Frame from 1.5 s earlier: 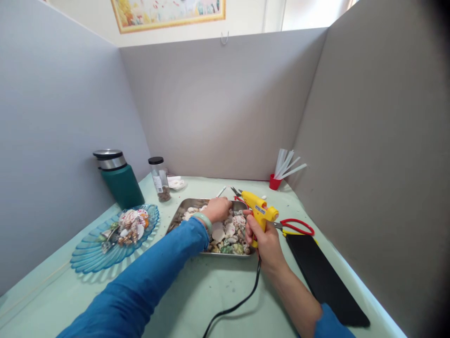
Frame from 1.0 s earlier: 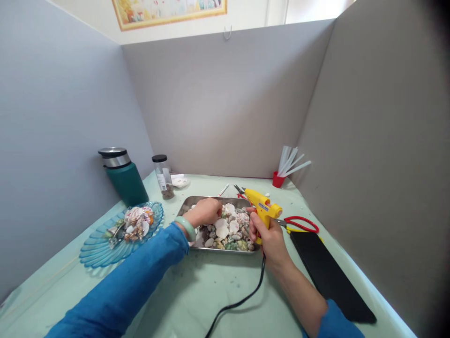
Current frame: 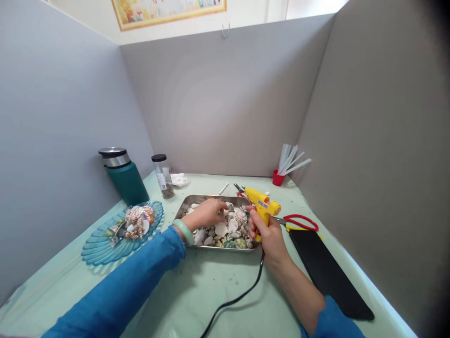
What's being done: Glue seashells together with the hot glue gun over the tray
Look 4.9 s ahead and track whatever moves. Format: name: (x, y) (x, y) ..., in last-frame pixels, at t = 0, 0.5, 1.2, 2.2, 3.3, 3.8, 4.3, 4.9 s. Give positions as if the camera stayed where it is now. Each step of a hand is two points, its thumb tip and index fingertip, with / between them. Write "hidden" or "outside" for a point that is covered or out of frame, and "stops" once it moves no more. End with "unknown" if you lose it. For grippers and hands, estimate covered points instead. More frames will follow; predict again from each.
yellow hot glue gun: (263, 204) (262, 205) (260, 205) (259, 205) (256, 207) stops
left hand: (226, 221)/(229, 212) (206, 212)/(210, 209) (204, 214)/(207, 211) (202, 207)/(204, 207) (223, 226)/(224, 229) (209, 206)/(207, 206) (216, 200)/(216, 207) (206, 205)/(207, 205)
right hand: (252, 212)/(248, 209) (249, 212)/(247, 210) (248, 212)/(245, 211) (248, 212)/(244, 211) (243, 215)/(243, 212) stops

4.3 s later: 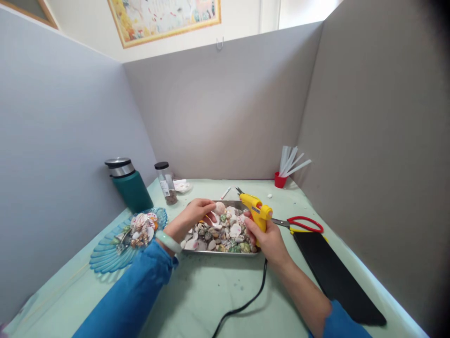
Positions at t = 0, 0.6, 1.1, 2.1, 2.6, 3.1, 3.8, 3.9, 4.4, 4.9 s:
pale flat seashell: hidden hidden hidden hidden hidden hidden (229, 225) (232, 224) (237, 225) (240, 230)
left hand: (218, 205)/(219, 212) (209, 210)/(209, 211) (213, 207)/(210, 205) (224, 219)/(227, 216) (225, 238)/(228, 235) (226, 232)/(229, 231) (235, 223)/(229, 224) (237, 224)/(229, 225) (236, 221)/(232, 222) (244, 233)/(243, 224)

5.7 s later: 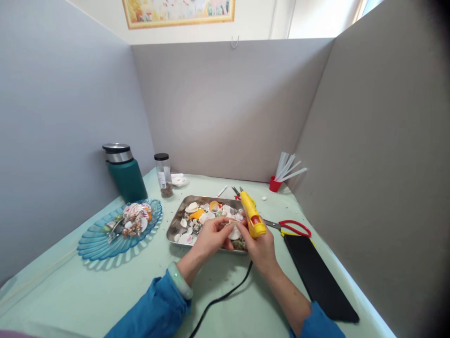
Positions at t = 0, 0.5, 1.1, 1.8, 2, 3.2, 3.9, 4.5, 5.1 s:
yellow hot glue gun: (252, 215) (257, 213) (255, 214) (255, 214) (256, 213) (256, 213) (247, 219) stops
pale flat seashell: (235, 229) (235, 228) (234, 229) (232, 224) (232, 224) (228, 222) (217, 214) stops
left hand: (237, 224)/(238, 224) (237, 224)/(236, 224) (236, 223)/(235, 226) (236, 223)/(233, 222) (235, 223)/(235, 221) (230, 216)/(229, 222) (219, 210)/(220, 211) stops
right hand: (239, 224)/(243, 221) (241, 222)/(243, 216) (240, 223)/(241, 218) (240, 222)/(242, 216) (240, 222)/(241, 218) (242, 222)/(241, 216) (238, 229)/(236, 231) (237, 231)/(237, 233) (236, 231)/(238, 235)

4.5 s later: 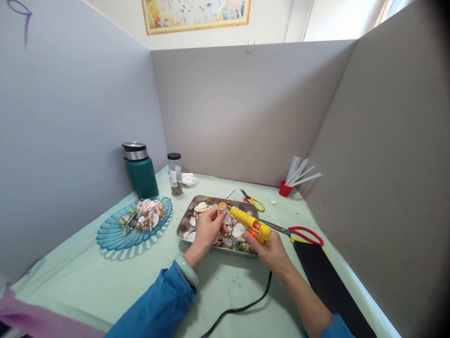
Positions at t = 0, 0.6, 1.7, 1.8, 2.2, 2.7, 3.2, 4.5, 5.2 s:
yellow hot glue gun: (252, 223) (252, 223) (252, 223) (252, 224) (252, 224) (253, 223) (249, 221) (242, 234) (242, 234)
pale flat seashell: (226, 216) (226, 217) (227, 216) (227, 217) (225, 215) (224, 215) (218, 209) (237, 222) (237, 222)
left hand: (228, 211)/(229, 211) (228, 212)/(230, 212) (228, 212)/(230, 213) (228, 212)/(230, 213) (226, 210)/(228, 211) (225, 209)/(226, 210) (218, 203)/(220, 203) (237, 217)/(237, 225) (237, 217)/(238, 226)
right hand: (244, 234)/(245, 236) (244, 233)/(245, 238) (243, 234)/(246, 240) (243, 234)/(246, 241) (244, 233)/(247, 239) (244, 232)/(249, 241) (244, 227)/(248, 221) (248, 217)/(248, 226) (246, 219)/(248, 229)

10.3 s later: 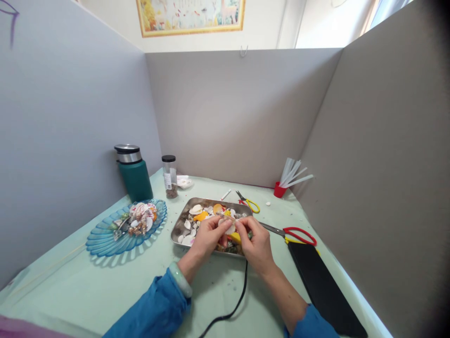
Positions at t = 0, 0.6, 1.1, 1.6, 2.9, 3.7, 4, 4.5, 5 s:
left hand: (232, 221)/(229, 232) (231, 221)/(228, 235) (231, 222)/(227, 235) (232, 220)/(229, 230) (230, 218)/(229, 221) stops

